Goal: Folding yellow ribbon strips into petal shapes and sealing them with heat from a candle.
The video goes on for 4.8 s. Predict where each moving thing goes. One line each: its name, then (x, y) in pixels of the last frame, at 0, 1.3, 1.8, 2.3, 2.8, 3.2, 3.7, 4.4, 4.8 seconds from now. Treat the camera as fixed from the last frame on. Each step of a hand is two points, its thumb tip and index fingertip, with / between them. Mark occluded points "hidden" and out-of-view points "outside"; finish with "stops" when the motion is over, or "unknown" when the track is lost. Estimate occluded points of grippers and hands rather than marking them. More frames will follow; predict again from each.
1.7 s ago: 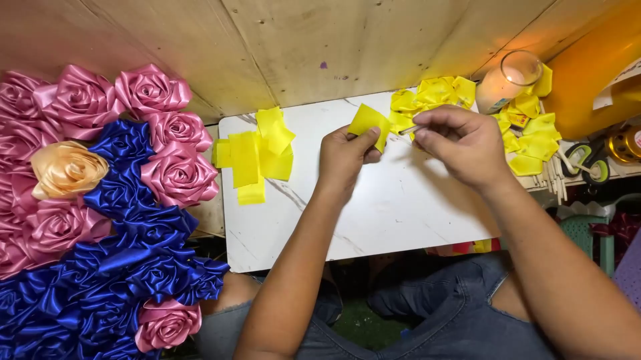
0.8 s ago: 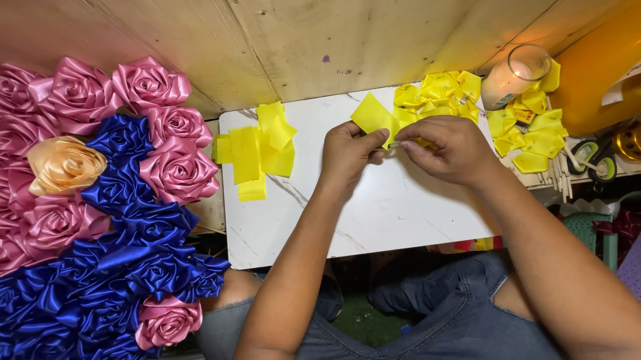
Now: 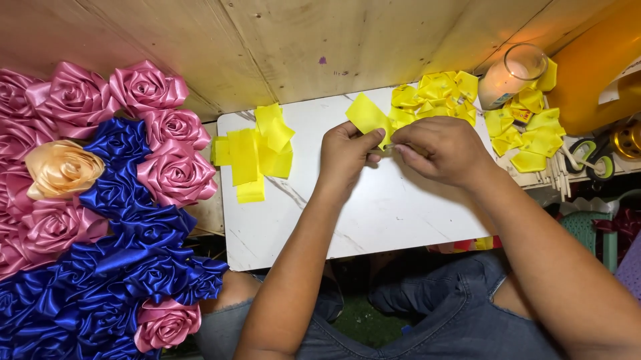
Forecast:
thin sealing stick: (393, 145) (399, 113) (414, 113) (421, 102) stops
left hand: (383, 132)/(376, 128) (379, 128)/(372, 125) (381, 123)/(377, 122) (375, 119)/(379, 124) (389, 127)/(383, 128) (386, 126)/(381, 126) (384, 127)/(382, 129) (383, 126)/(379, 126) (391, 134)/(385, 133)
right hand: (401, 146)/(393, 139) (391, 133)/(391, 126) (393, 125)/(409, 108) (395, 118)/(414, 95) (397, 118)/(417, 90) (396, 118)/(414, 91) (393, 121)/(413, 92) stops

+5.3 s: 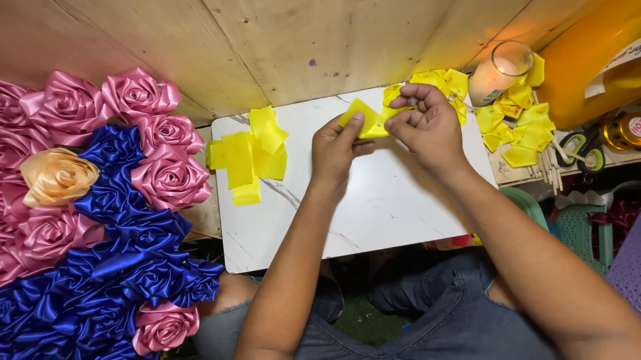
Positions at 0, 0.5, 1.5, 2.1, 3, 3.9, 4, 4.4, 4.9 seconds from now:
yellow ribbon strip: (368, 120) (373, 131) (372, 140) (372, 142) (376, 149) (378, 147) (378, 149) (381, 149) (383, 146)
thin sealing stick: (412, 101) (413, 101) (388, 110) (388, 110) (391, 122) (391, 123) (392, 123) (392, 123) hidden
left hand: (360, 115)/(364, 115) (365, 123)/(361, 115) (372, 124)/(368, 109) (375, 125)/(371, 109) (377, 126)/(377, 117) (376, 128)/(381, 123) (380, 130)/(380, 123) (377, 130)/(374, 118) (379, 132)/(375, 114)
right hand: (390, 127)/(403, 92) (413, 104)/(411, 92) (387, 114)/(386, 106) (386, 113)/(385, 105) (390, 131)/(387, 118) (389, 128)/(390, 114) (387, 130)/(390, 114) (386, 133)/(391, 113) (389, 128)/(393, 111)

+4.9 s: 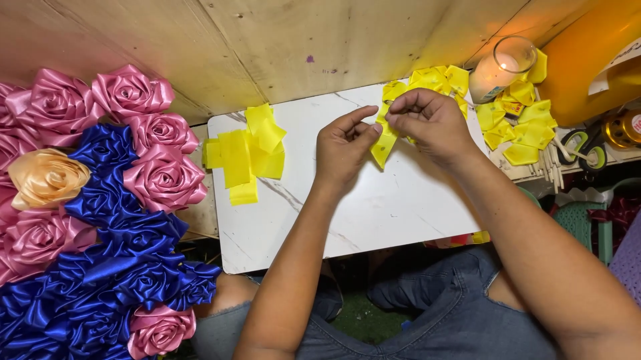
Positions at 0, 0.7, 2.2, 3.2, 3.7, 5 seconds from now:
yellow ribbon strip: (384, 144) (382, 147) (381, 131) (374, 118) (374, 117) (368, 113)
thin sealing stick: hidden hidden hidden (521, 59) (517, 58) (381, 121)
left hand: (379, 129)/(375, 111) (382, 128)/(383, 127) (375, 121)/(376, 121) (374, 129)/(369, 107) (374, 129)/(370, 108) (370, 125)/(363, 106)
right hand: (389, 125)/(393, 108) (388, 129)/(392, 109) (402, 112)/(408, 83) (529, 56)/(530, 50) (525, 56)/(529, 49) (388, 123)/(385, 117)

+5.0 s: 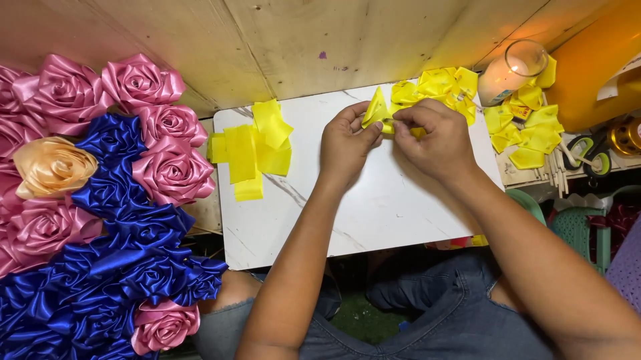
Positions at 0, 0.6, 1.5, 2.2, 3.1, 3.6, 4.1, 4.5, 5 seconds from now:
thin sealing stick: (391, 120) (391, 118) (402, 111) (420, 103) (415, 104) (409, 106) (407, 106) (414, 101) (421, 95)
left hand: (379, 124)/(372, 104) (379, 125)/(372, 106) (378, 123)/(369, 102) (381, 126)/(370, 98) (381, 126)/(371, 99) (379, 120)/(371, 101) (383, 123)/(371, 99) (387, 124)/(373, 102) (372, 108)/(378, 105)
right hand: (398, 123)/(395, 116) (398, 121)/(399, 117) (398, 131)/(396, 125) (389, 126)/(410, 98) (384, 122)/(404, 96) (380, 129)/(399, 98) (387, 122)/(398, 97) (427, 93)/(429, 84) (398, 117)/(413, 86)

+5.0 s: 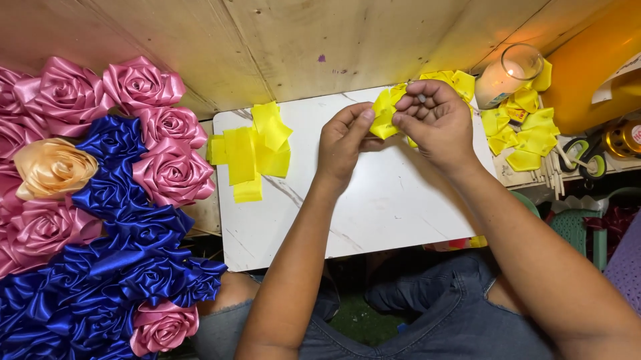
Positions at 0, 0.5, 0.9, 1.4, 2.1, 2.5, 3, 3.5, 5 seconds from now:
yellow ribbon strip: (384, 116) (379, 119) (377, 120) (378, 120) (380, 124) (376, 123) (390, 140) (386, 141) (384, 139)
thin sealing stick: (419, 98) (410, 104) (389, 117) (386, 114) (389, 114) hidden hidden hidden hidden
left hand: (370, 111)/(376, 107) (374, 114)/(375, 112) (374, 115)/(374, 112) (374, 115)/(376, 111) (374, 118)/(374, 115) (369, 113)/(372, 112) (386, 128)/(385, 124) (384, 129)/(384, 119) (377, 123)/(374, 112)
right hand: (395, 119)/(411, 89) (407, 106)/(406, 94) (389, 120)/(389, 110) (392, 116)/(390, 110) (394, 116)/(396, 111) (426, 105)/(415, 101) (393, 125)/(394, 110) (406, 110)/(396, 110) (393, 141)/(394, 105)

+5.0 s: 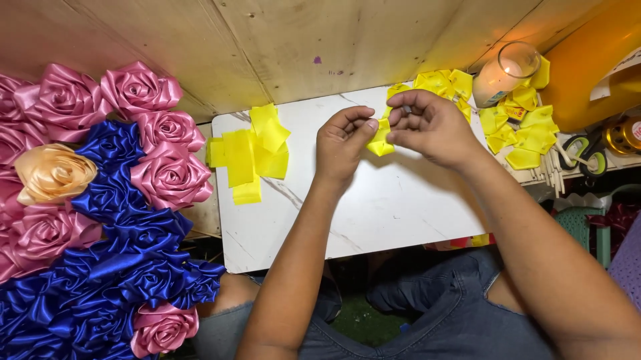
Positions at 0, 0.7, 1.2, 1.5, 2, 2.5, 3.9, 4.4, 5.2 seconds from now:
yellow ribbon strip: (380, 139) (381, 139) (410, 123) (410, 123) (410, 123) (410, 123) (410, 123) (410, 123) hidden
yellow ribbon strip: (269, 128) (269, 128) (269, 128) (276, 118) (332, 106) (404, 107) (390, 109) (392, 111) (370, 110)
thin sealing stick: hidden hidden (463, 86) (472, 77) (471, 78) (414, 99) (525, 63) (524, 65) (395, 130)
left hand: (374, 123)/(371, 112) (381, 131)/(371, 113) (292, 119)/(294, 111) (276, 130)/(274, 130) (289, 103)/(292, 88) (342, 112)/(345, 95) (380, 123)/(378, 120) (382, 125)/(379, 122) (383, 122)/(374, 115)
right hand: (390, 141)/(391, 105) (389, 131)/(394, 110) (442, 90)/(449, 81) (470, 78)/(465, 68) (461, 78)/(460, 68) (394, 128)/(404, 89) (528, 62)/(529, 56) (530, 60)/(532, 55) (405, 133)/(399, 122)

